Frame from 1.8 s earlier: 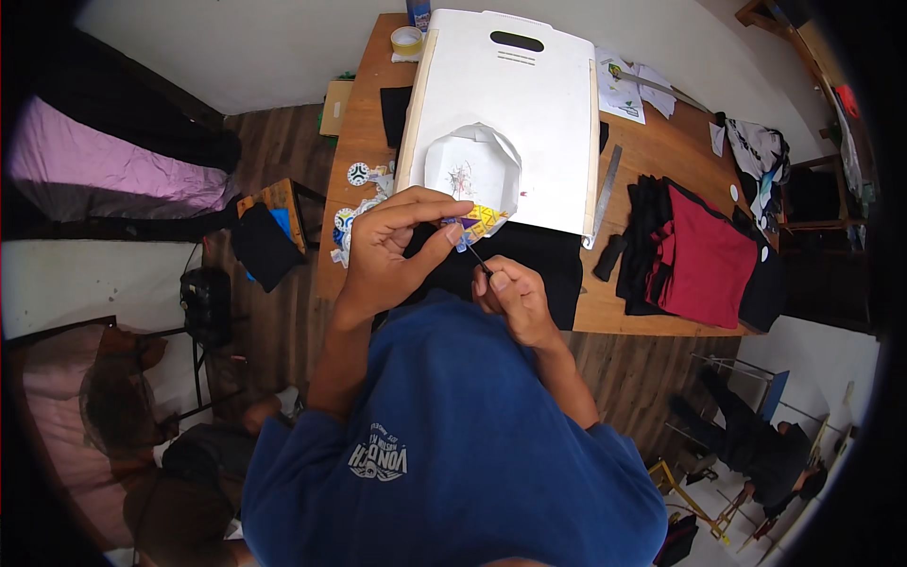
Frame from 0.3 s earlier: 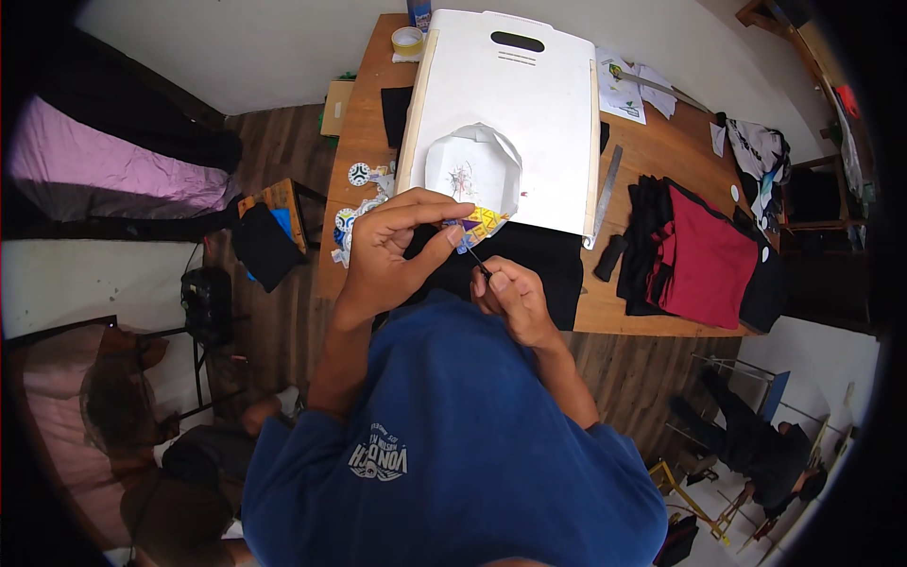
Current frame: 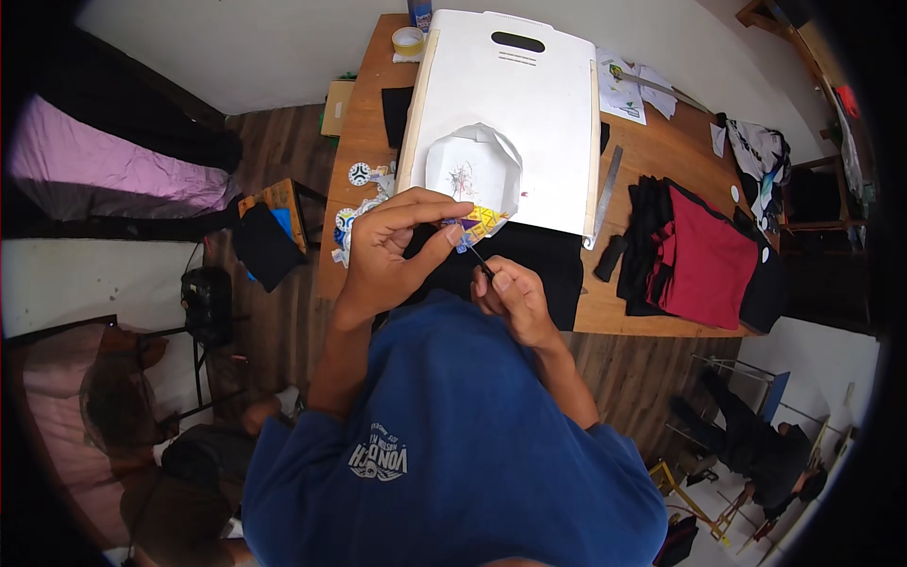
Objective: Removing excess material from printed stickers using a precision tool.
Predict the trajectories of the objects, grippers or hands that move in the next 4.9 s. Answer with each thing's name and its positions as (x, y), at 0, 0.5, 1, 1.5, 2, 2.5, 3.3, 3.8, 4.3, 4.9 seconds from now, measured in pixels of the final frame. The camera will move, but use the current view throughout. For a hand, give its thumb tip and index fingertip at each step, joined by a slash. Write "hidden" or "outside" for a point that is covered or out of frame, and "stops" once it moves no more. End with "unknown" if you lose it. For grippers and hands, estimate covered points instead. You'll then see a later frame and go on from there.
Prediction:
yellow teepee patch with blue 'explore' lettering: (473, 224) (480, 225) (479, 223) (478, 221) (483, 223) (487, 224) (484, 208) (483, 198) (488, 204) (488, 195)
black and blue thread snips: (485, 266) (490, 267) (487, 266) (487, 264) (490, 266) (497, 270) (506, 253) stops
right hand: (494, 270)/(472, 286) (497, 269)/(476, 285) (496, 270)/(474, 286) (495, 267)/(476, 283) (500, 270)/(479, 286) (503, 278)/(485, 284) (488, 267)/(501, 241) (490, 265)/(502, 239) (493, 267)/(505, 242) (490, 260)/(508, 234)

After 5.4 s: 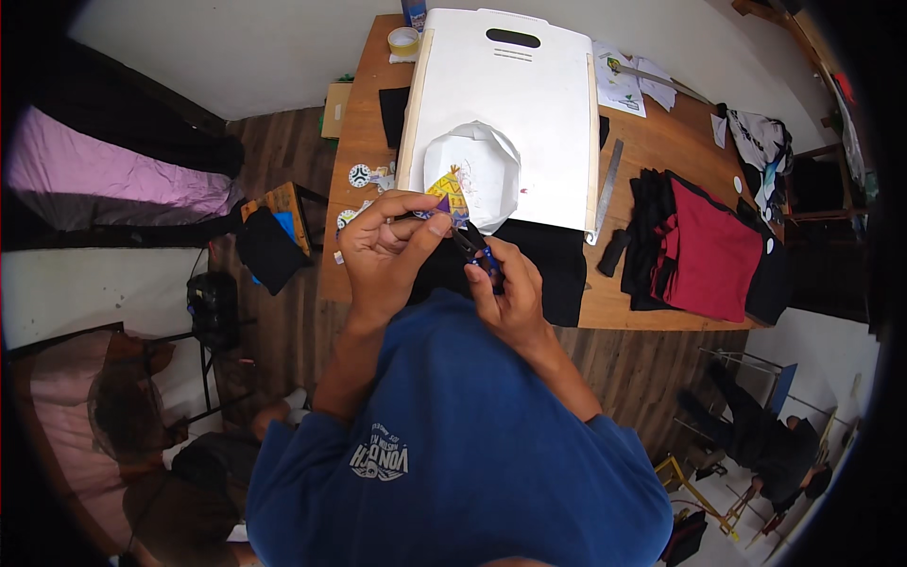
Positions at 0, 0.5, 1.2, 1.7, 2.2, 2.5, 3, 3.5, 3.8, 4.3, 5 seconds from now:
yellow teepee patch with blue 'explore' lettering: (448, 197) (448, 191) (457, 191) (464, 193) (481, 138) (469, 97) (458, 100) (460, 126) (464, 129) (476, 172) (487, 240)
black and blue thread snips: (479, 254) (478, 249) (487, 243) (492, 238) (511, 190) (502, 150) (501, 153) (495, 186) (498, 187) (540, 176) (522, 255)
left hand: (433, 216)/(425, 191) (433, 212)/(428, 187) (441, 212)/(438, 187) (451, 214)/(445, 190) (472, 159)/(463, 136) (461, 115)/(454, 98) (449, 114)/(444, 99) (452, 144)/(444, 125) (454, 145)/(449, 127) (464, 191)/(418, 151) (465, 228)/(439, 183)
right hand: (458, 264)/(476, 237) (456, 259)/(474, 235) (468, 255)/(483, 227) (484, 246)/(487, 225) (501, 195)/(507, 177) (494, 153)/(499, 139) (489, 155)/(493, 141) (476, 194)/(488, 174) (488, 191)/(493, 174) (523, 183)/(508, 169) (480, 253)/(484, 253)

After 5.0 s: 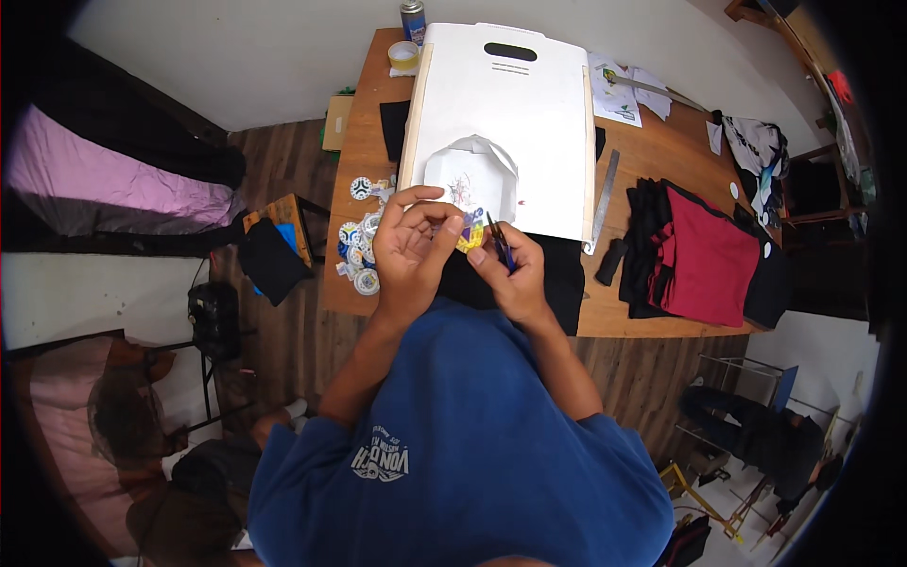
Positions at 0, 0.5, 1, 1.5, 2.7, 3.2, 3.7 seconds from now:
yellow teepee patch with blue 'explore' lettering: (472, 231) (467, 230) (476, 229) (444, 220) stops
black and blue thread snips: (502, 244) (522, 228) (533, 235) (485, 252) (459, 252) stops
left hand: (454, 220)/(434, 186) (452, 225)/(454, 222) (474, 236)/(476, 231) (439, 216)/(440, 224) (431, 213)/(426, 228) stops
right hand: (467, 242)/(471, 243) (487, 229)/(482, 223) (490, 228)/(492, 227) (495, 252)/(470, 259) (465, 253)/(446, 265) unknown

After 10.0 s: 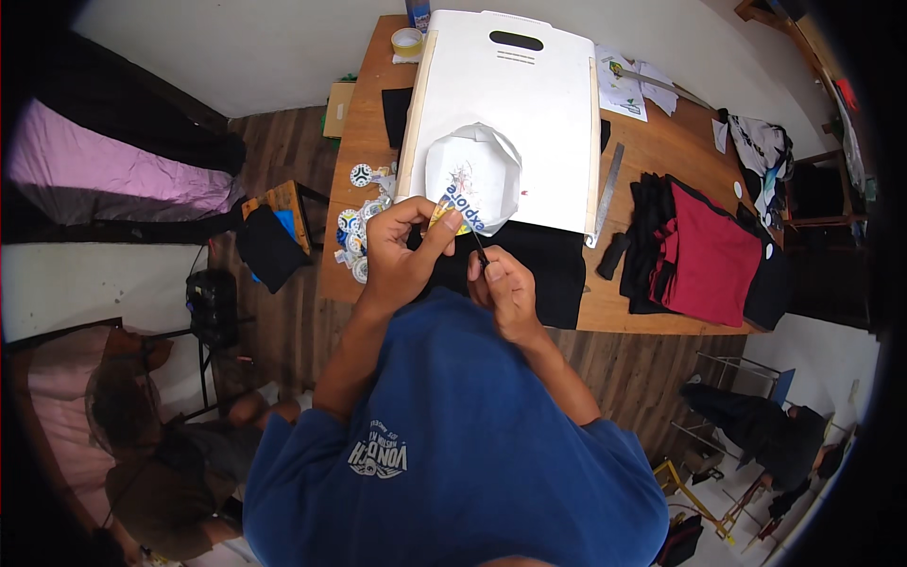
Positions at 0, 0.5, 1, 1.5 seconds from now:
yellow teepee patch with blue 'explore' lettering: (455, 213) (460, 217) (457, 214) (472, 208)
black and blue thread snips: (482, 255) (485, 257) (483, 254) (521, 239)
left hand: (449, 213)/(445, 229) (455, 215)/(453, 232) (453, 211)/(448, 228) (471, 208)/(468, 222)
right hand: (489, 258)/(465, 270) (492, 262)/(468, 271) (487, 257)/(464, 267) (518, 243)/(493, 235)

